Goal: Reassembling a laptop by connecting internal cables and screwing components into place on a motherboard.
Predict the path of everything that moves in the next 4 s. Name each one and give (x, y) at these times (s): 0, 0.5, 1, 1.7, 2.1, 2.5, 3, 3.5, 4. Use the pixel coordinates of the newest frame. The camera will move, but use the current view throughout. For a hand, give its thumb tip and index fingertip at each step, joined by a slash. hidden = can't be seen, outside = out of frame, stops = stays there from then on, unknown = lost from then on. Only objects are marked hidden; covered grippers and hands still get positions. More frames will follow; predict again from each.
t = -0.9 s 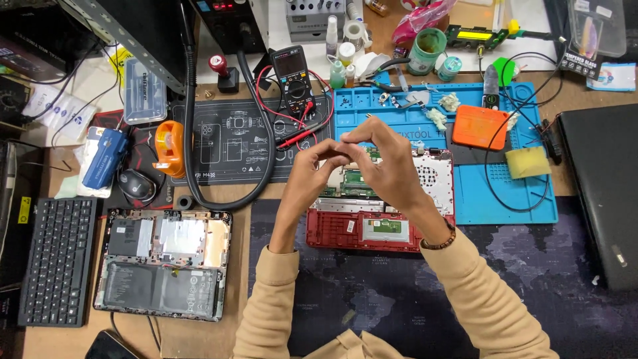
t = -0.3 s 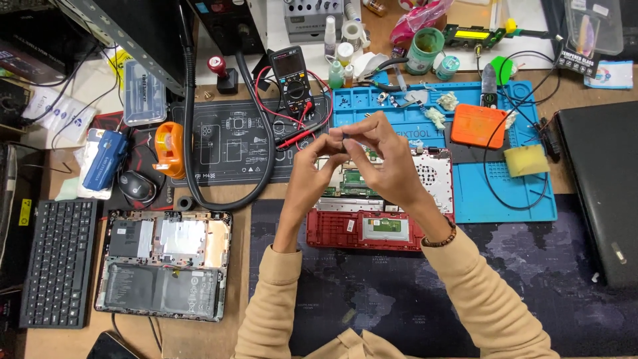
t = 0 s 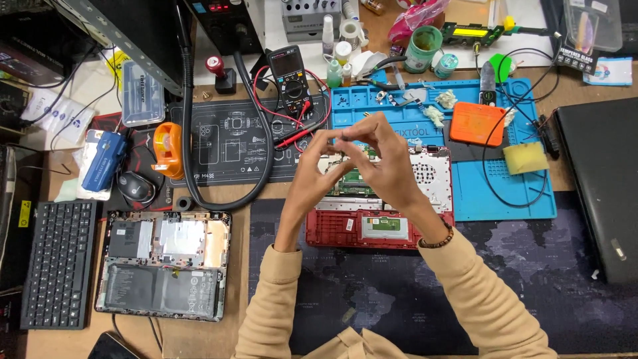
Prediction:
black-handled screwdriver: (341, 141) (350, 146) (361, 142) (419, 155) (415, 155) (416, 153) (436, 161) (461, 174) (472, 188)
metal heatsink plate with black underside: (329, 165) (329, 165) (329, 165) (329, 165) (329, 165) (329, 165) (329, 165) (329, 165) (364, 163)
left hand: (360, 161)/(352, 138) (356, 158)/(355, 155) (338, 174)/(338, 164) (357, 152)/(354, 149) (357, 101)/(356, 99) (355, 98)/(358, 98) (378, 118)/(384, 119) (385, 156)/(391, 151) (361, 164)/(368, 159)
right hand: (348, 144)/(352, 134) (348, 143)/(350, 129) (363, 143)/(377, 119) (425, 130)/(445, 113) (416, 139)/(431, 122) (418, 138)/(431, 122) (430, 149)/(434, 136) (461, 166)/(465, 157) (391, 177)/(403, 173)

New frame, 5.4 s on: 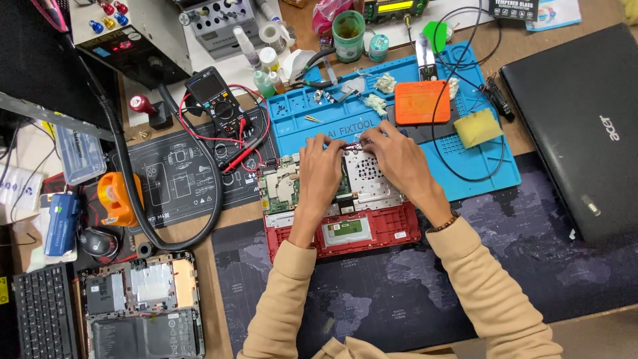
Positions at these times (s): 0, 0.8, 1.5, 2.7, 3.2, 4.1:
metal heatsink plate with black underside: (289, 183) (289, 183) (289, 183) (286, 183) (286, 182) (229, 199)
left hand: (340, 150)/(343, 147) (339, 150)/(345, 148) (339, 149)/(345, 148) (288, 196)/(281, 170) (286, 195)/(279, 168) (232, 230)/(231, 233)
right hand: (367, 143)/(361, 142) (369, 140)/(361, 138) (360, 145)/(357, 138) (326, 169)/(327, 160) (327, 170)/(329, 159) (236, 215)/(245, 222)

